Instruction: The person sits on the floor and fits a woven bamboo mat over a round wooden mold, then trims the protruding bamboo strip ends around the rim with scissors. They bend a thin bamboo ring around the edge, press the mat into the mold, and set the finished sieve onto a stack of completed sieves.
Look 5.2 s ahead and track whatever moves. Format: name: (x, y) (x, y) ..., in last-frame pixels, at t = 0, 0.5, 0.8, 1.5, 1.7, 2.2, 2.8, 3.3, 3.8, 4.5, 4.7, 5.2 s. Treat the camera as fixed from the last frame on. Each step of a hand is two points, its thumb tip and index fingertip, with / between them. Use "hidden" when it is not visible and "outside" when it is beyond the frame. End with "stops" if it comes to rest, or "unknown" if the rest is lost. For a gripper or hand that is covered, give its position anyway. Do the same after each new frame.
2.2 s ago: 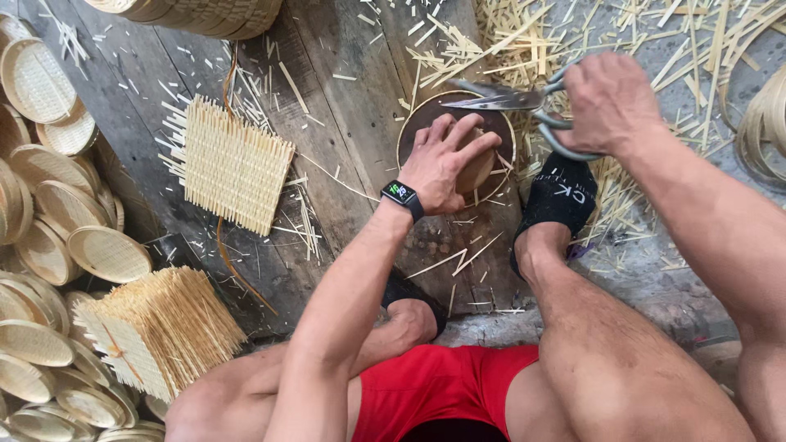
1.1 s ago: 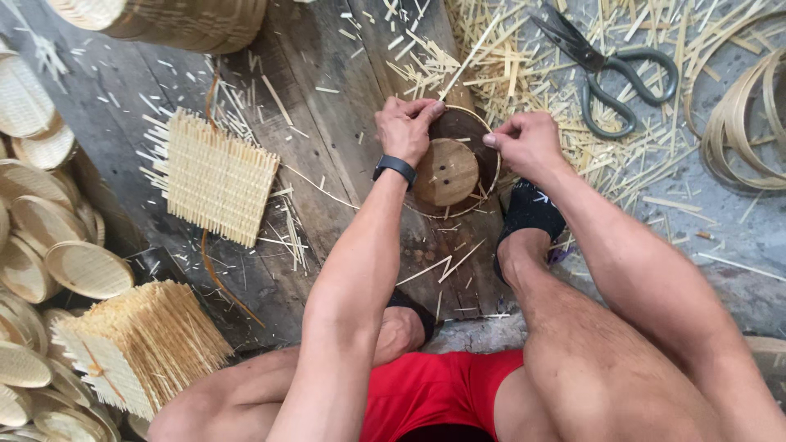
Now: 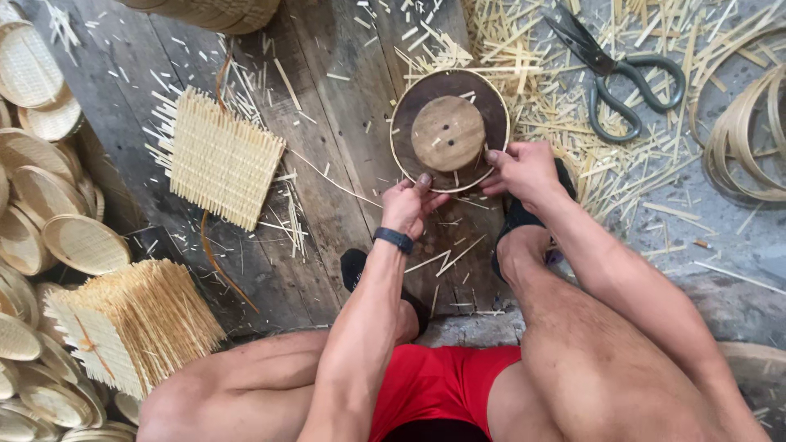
round wooden mold: (450, 131) (478, 136) (480, 141) (504, 172) (504, 169) (505, 159) (490, 155) (469, 115) (430, 120) hidden hidden hidden
round woven bamboo sieve: (450, 131) (463, 124) (442, 124) (385, 112) (407, 75) outside outside hidden hidden hidden hidden hidden
woven bamboo mat: (222, 160) (222, 160) (222, 160) (222, 160) (222, 160) (222, 160) (222, 160) (205, 137) (192, 142) (416, 130) (431, 126) (421, 126)
left hand: (428, 172)/(431, 172) (436, 167)/(420, 131) (401, 129)/(407, 117) (427, 169)/(423, 137) (392, 139)/(408, 122) outside outside (271, 176)/(232, 148) (195, 169)/(195, 162) (406, 204)/(416, 179) (420, 185)/(396, 151) (377, 147)/(367, 139)
right hand: (487, 151)/(486, 163) (458, 151)/(499, 111) (480, 171)/(497, 122) (539, 173)/(508, 160) (537, 165)/(508, 152) (539, 152)/(503, 146) (513, 142)/(490, 137) (505, 134)/(495, 130) (490, 138)/(481, 136) (498, 112)/(485, 108) (476, 121)/(481, 103) (466, 121)/(481, 100)

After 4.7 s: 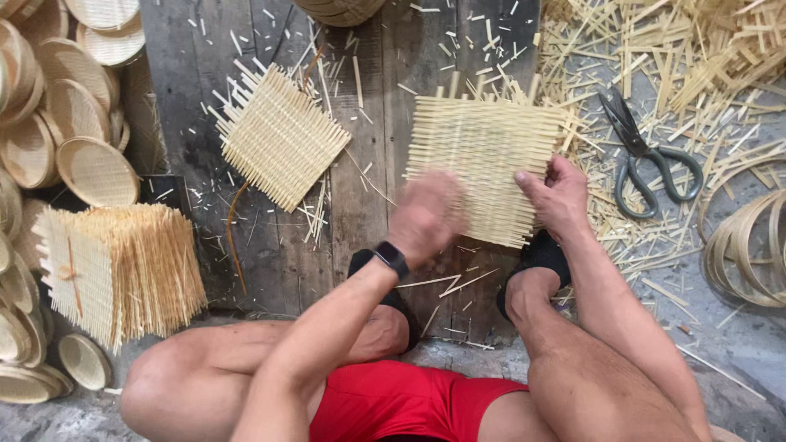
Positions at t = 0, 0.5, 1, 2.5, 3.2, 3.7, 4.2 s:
thin bamboo ring: hidden hidden hidden (742, 198) (542, 349) (500, 293) (472, 211)
left hand: (454, 216)/(443, 181) (419, 171)/(410, 162) (443, 207)/(462, 151) (568, 178)/(575, 136) (441, 153)/(506, 247) (447, 144)/(471, 197) (398, 127)/(396, 161)
right hand: (518, 175)/(525, 161) (510, 173)/(527, 159) (508, 175)/(532, 162) outside (495, 276)/(496, 262) (475, 211)/(492, 212) (576, 138)/(580, 192)

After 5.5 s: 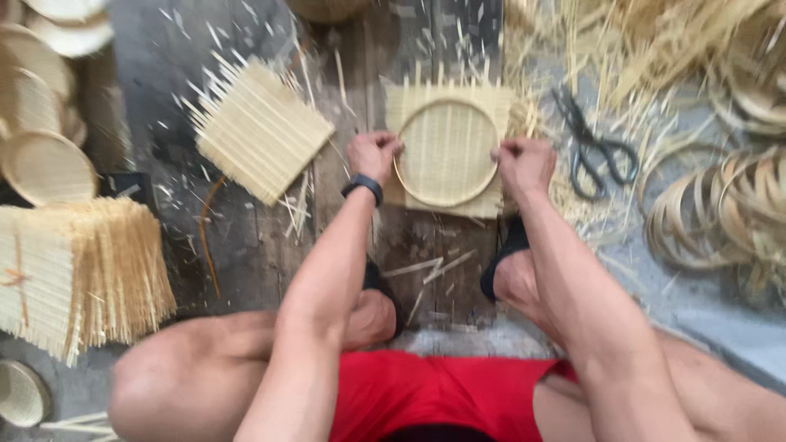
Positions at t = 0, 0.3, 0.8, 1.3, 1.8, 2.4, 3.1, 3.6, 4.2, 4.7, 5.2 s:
large metal scissors: (586, 141) (586, 141) (586, 141) (586, 141) (586, 141) (586, 141) (586, 141) (591, 146) (582, 175) (514, 171) (519, 165)
round wooden mold: hidden hidden hidden hidden hidden hidden hidden (447, 159) (453, 159) (459, 169) (458, 171)
woven bamboo mat: (448, 150) (448, 150) (448, 150) (450, 137) (462, 119) (465, 125) (455, 152) (455, 178) (457, 158) (460, 168) (459, 172)
thin bamboo ring: (447, 152) (449, 147) (451, 140) (449, 142) (459, 133) (461, 138) (454, 154) hidden hidden hidden hidden
left hand: (402, 138)/(398, 133) (408, 127)/(400, 122) (408, 124)/(401, 117) (408, 120)/(401, 113) (455, 80)/(459, 76) (458, 76)/(462, 78) (469, 123)/(460, 95) (434, 194)/(451, 179) (472, 183)/(457, 127) (483, 186)/(447, 135) (467, 202)/(465, 137)
right hand: (494, 147)/(502, 141) (491, 141)/(499, 134) (489, 132)/(499, 125) (486, 129)/(498, 128) (419, 188)/(424, 132) (434, 170)/(438, 123) (522, 59)/(504, 79) (607, 176)/(614, 174) (570, 194)/(585, 184) (535, 184)/(557, 172) (545, 166)/(557, 166)

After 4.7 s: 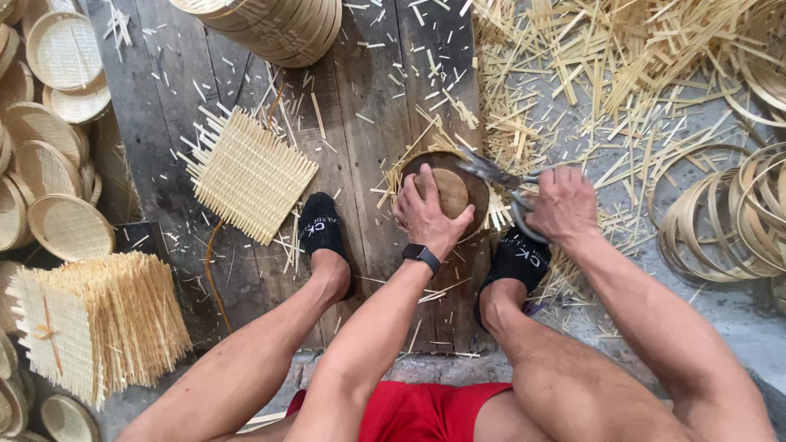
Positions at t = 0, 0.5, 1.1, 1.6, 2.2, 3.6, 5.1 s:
large metal scissors: (510, 184) (515, 176) (502, 173) (497, 173) (515, 174) (519, 175) (501, 173)
left hand: (471, 210)/(425, 163) (456, 227)/(444, 164) (437, 233)/(461, 176) (465, 221)/(437, 172) (447, 231)/(443, 176) (457, 224)/(433, 166) (438, 238)/(467, 196)
right hand: (529, 200)/(553, 184) (539, 180)/(553, 178) (519, 188)/(547, 176) (517, 191)/(546, 181) (535, 177)/(553, 176) (531, 187)/(551, 174) (516, 190)/(546, 173)

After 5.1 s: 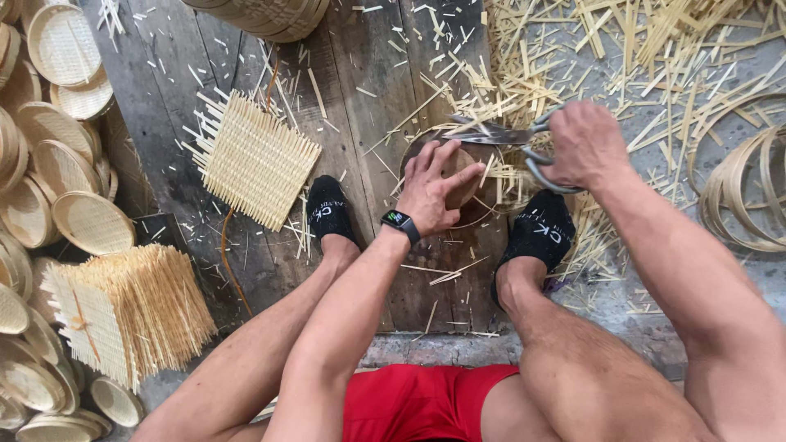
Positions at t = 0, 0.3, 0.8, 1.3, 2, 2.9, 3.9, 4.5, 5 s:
large metal scissors: (521, 138) (572, 114) (595, 190) (536, 158) (609, 107) (602, 82) stops
round wooden mold: (450, 176) (452, 175) (448, 167) (463, 180) (462, 179) (477, 168) (470, 155) (476, 146) (493, 120)
woven bamboo mat: (452, 176) (452, 175) (448, 168) (464, 180) (462, 178) (469, 169) (463, 154) (447, 140) (464, 105)
left hand: (453, 213)/(482, 165) (459, 209)/(473, 161) (478, 185)/(421, 136) (478, 210)/(458, 143) (462, 139)/(439, 116) (430, 142)/(426, 143) (433, 179)/(436, 173) (437, 161)/(434, 135) (446, 135)/(443, 110)
right hand: (538, 155)/(572, 134) (577, 137)/(604, 141) (590, 200)/(610, 194) (554, 182)/(584, 157) (597, 142)/(641, 106) (509, 159)/(512, 155) (505, 170)/(499, 178) (494, 157)/(524, 124) (467, 161)/(520, 91)

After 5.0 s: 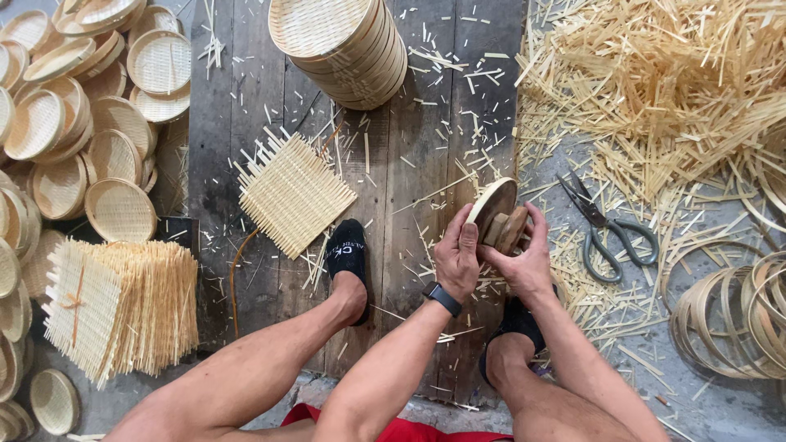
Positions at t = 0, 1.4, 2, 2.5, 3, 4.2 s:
round wooden mold: (501, 221) hidden (626, 230) stops
woven bamboo mat: (488, 206) (438, 180) (465, 146) outside outside (328, 9)
left hand: (471, 226)/(470, 206) (441, 219)/(445, 195) (452, 179)/(463, 164) outside (322, 21)/(324, 15) (406, 98)/(426, 69)
right hand: (480, 251)/(532, 206) (471, 56)/(479, 22) (482, 57)/(479, 29) (511, 157)/(513, 130) (515, 311)/(511, 297) (518, 308)/(514, 291)

